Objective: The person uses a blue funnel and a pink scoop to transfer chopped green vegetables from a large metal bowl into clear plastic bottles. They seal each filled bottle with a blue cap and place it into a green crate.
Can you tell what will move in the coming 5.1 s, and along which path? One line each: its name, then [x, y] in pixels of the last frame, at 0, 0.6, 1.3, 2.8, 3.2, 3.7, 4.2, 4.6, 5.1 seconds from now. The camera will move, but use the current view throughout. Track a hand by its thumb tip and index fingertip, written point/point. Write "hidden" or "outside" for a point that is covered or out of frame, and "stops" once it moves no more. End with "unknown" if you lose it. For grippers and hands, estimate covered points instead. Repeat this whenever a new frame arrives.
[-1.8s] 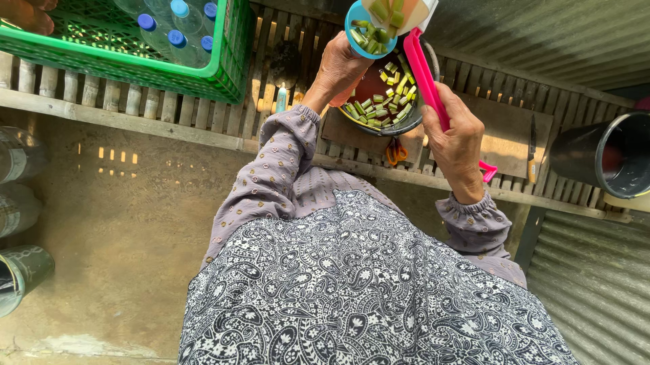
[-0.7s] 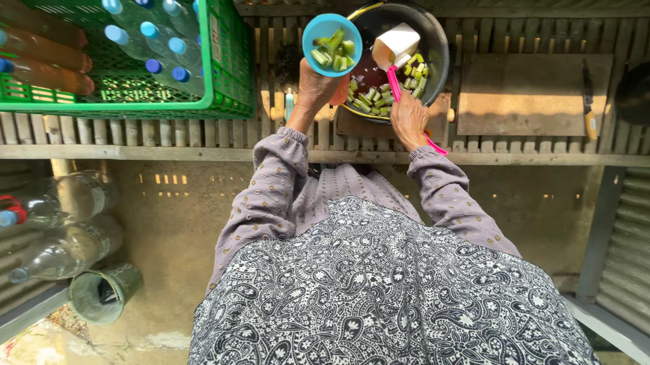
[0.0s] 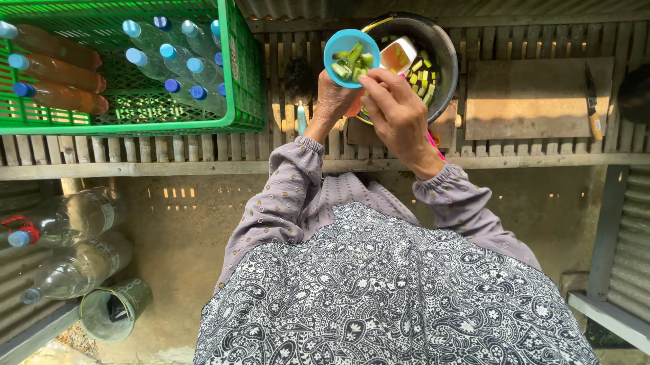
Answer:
blue funnel: [351, 58] [355, 61] [420, 36] [423, 95] [502, 102] [475, 104] [481, 96] [473, 94] [473, 94]
plastic bottle of orange liquid: [351, 103] [354, 106] [348, 95] [343, 93] [357, 94] [386, 86] [399, 79] [394, 74] [378, 86]
light blue bottle cap: hidden hidden hidden hidden hidden [467, 74] [467, 74] [484, 62] [513, 43]
left hand: [367, 76]/[362, 69] [370, 77]/[364, 69] [367, 71]/[358, 71] [356, 73]/[349, 73] [361, 78]/[356, 75] [379, 71]/[371, 70] [393, 65]/[385, 64] [385, 68]/[379, 65] [389, 79]/[383, 72]
right hand: [366, 97]/[365, 78] [360, 94]/[361, 82] [415, 72]/[418, 62] [431, 93]/[429, 97] [505, 110]/[501, 110] [475, 105]/[480, 102] [488, 91]/[492, 88] [461, 70]/[466, 68] [503, 45]/[516, 34]

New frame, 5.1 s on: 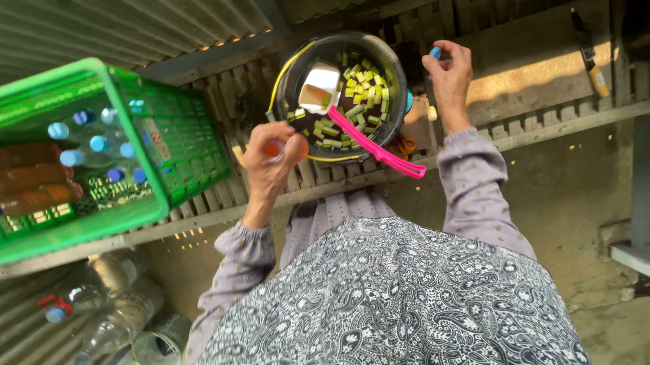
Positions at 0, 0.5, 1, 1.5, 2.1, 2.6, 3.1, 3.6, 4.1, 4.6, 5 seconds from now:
plastic bottle of orange liquid: [286, 149] [294, 142] [295, 143] [302, 136] [303, 139] [305, 136] [301, 136] [297, 136] [285, 147] stops
light blue bottle cap: [436, 53] [300, 148] [286, 152] [292, 144] [292, 147] [288, 150] [293, 140] [283, 145] [280, 147] [274, 149] [273, 149]
left hand: [297, 139]/[288, 135] [310, 134]/[299, 127] [318, 132]/[297, 120] [324, 144]/[292, 117] [322, 143]/[296, 119] [323, 144]/[297, 117] [323, 144]/[297, 117] [320, 142]/[293, 117] [318, 147]/[288, 124] [312, 143]/[288, 128] [312, 148]/[289, 128]
right hand: [425, 58]/[435, 43] [302, 160]/[288, 141] [288, 162]/[272, 153] [295, 155]/[282, 143] [289, 159]/[278, 142] [292, 162]/[272, 153] [291, 156]/[283, 134] [279, 157]/[274, 135] [278, 164]/[266, 134] [265, 163]/[265, 137] [267, 161]/[258, 138]

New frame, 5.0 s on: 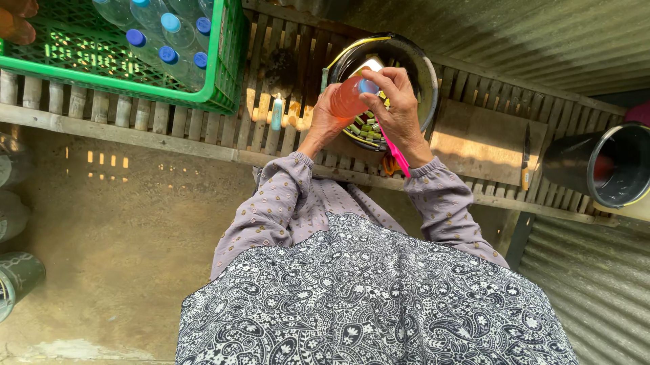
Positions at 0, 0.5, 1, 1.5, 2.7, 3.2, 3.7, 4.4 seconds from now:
plastic bottle of orange liquid: [349, 97] [348, 99] [347, 101] [348, 100] [226, 108] outside outside outside
light blue bottle cap: [368, 87] [367, 88] [366, 91] [367, 90] [230, 86] outside outside outside
left hand: [358, 116]/[348, 88] [359, 115]/[348, 91] [357, 117]/[347, 91] [358, 116]/[347, 91] [260, 121]/[226, 89] [80, 2]/outside outside outside
right hand: [357, 95]/[364, 70] [357, 99]/[365, 74] [360, 100]/[362, 76] [356, 101]/[363, 74] [198, 108]/[190, 79] outside outside outside

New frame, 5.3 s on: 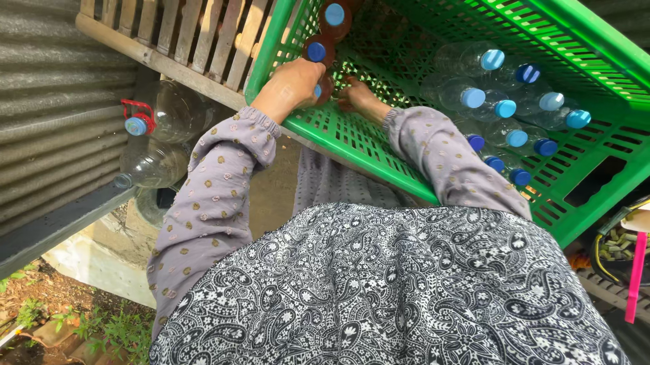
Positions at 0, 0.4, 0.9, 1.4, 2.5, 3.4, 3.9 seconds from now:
plastic bottle of orange liquid: [323, 89] [328, 90] [327, 92] [328, 96] outside stops
light blue bottle cap: [317, 91] [318, 94] [318, 98] [319, 102] outside stops
empty clear plastic bottle: [449, 93] [449, 93] [449, 93] [449, 93] [510, 166] [581, 216] outside
light blue bottle cap: [472, 97] [472, 97] [472, 97] [472, 97] [561, 190] outside outside
left hand: [312, 92]/[316, 79] [317, 85]/[318, 76] [318, 99]/[316, 89] [319, 99]/[319, 76] [516, 184]/[529, 147] [633, 269]/outside outside
right hand: [338, 90]/[341, 76] [328, 96]/[333, 74] [326, 101]/[333, 75] [326, 102]/[338, 73] [538, 190]/[565, 167] outside outside

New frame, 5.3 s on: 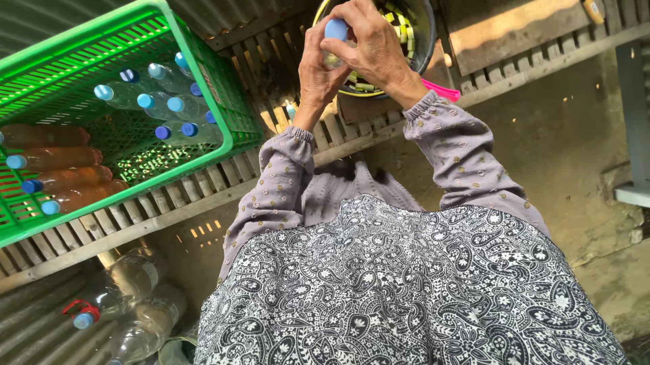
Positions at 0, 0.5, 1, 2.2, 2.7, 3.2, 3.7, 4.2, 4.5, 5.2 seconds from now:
empty clear plastic bottle: [331, 53] [330, 57] [332, 57] [339, 61] [332, 62] [324, 64] [323, 42] [321, 45] [322, 47] [311, 51]
light blue bottle cap: [336, 30] [332, 36] [330, 44] [338, 44] [345, 37] [450, 18] [454, 19] [435, 26] stops
left hand: [354, 55]/[330, 17] [353, 49]/[329, 22] [355, 55]/[329, 25] [362, 61]/[336, 31] [354, 62]/[327, 35] [333, 62]/[306, 38] [324, 49]/[291, 16] [323, 52]/[290, 23] [324, 52]/[292, 22] [316, 60]/[282, 31]
right hand: [322, 43]/[332, 17] [322, 51]/[332, 23] [326, 57]/[326, 31] [325, 51]/[339, 30] [348, 50]/[338, 24] [441, 29]/[448, 8] [448, 24]/[459, 13] [441, 36]/[447, 14] [456, 25]/[459, 27] [456, 51]/[468, 31]

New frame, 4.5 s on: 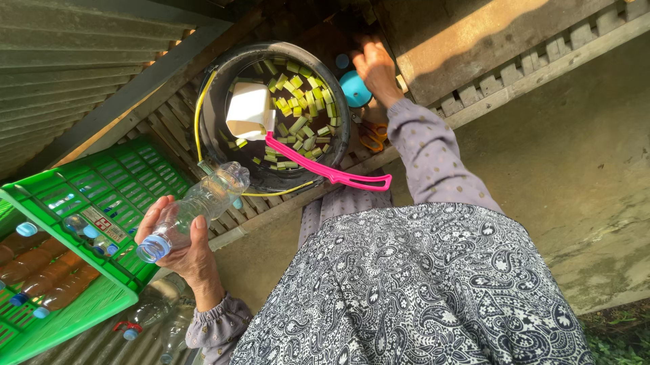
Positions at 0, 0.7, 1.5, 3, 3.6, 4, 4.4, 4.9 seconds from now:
blue funnel: [354, 88] [360, 76] [355, 74] [195, 183] [187, 227] [193, 213] [195, 191] [198, 193]
empty clear plastic bottle: [196, 210] [192, 213] [192, 216] [242, 181] hidden hidden hidden hidden
left hand: [201, 214]/[154, 211] [200, 217]/[153, 217] [205, 221]/[158, 217] [266, 179]/[241, 167] [261, 158]/[237, 154] [249, 155]/[221, 151] [228, 163]/[206, 164] [230, 163]/[206, 168]
right hand: [354, 51]/[361, 48] [363, 85]/[363, 64] [357, 80]/[361, 65] [247, 153]/[250, 140] [244, 197]/[236, 193] [232, 209]/[214, 218] [261, 144]/[258, 128] [302, 131]/[292, 120]

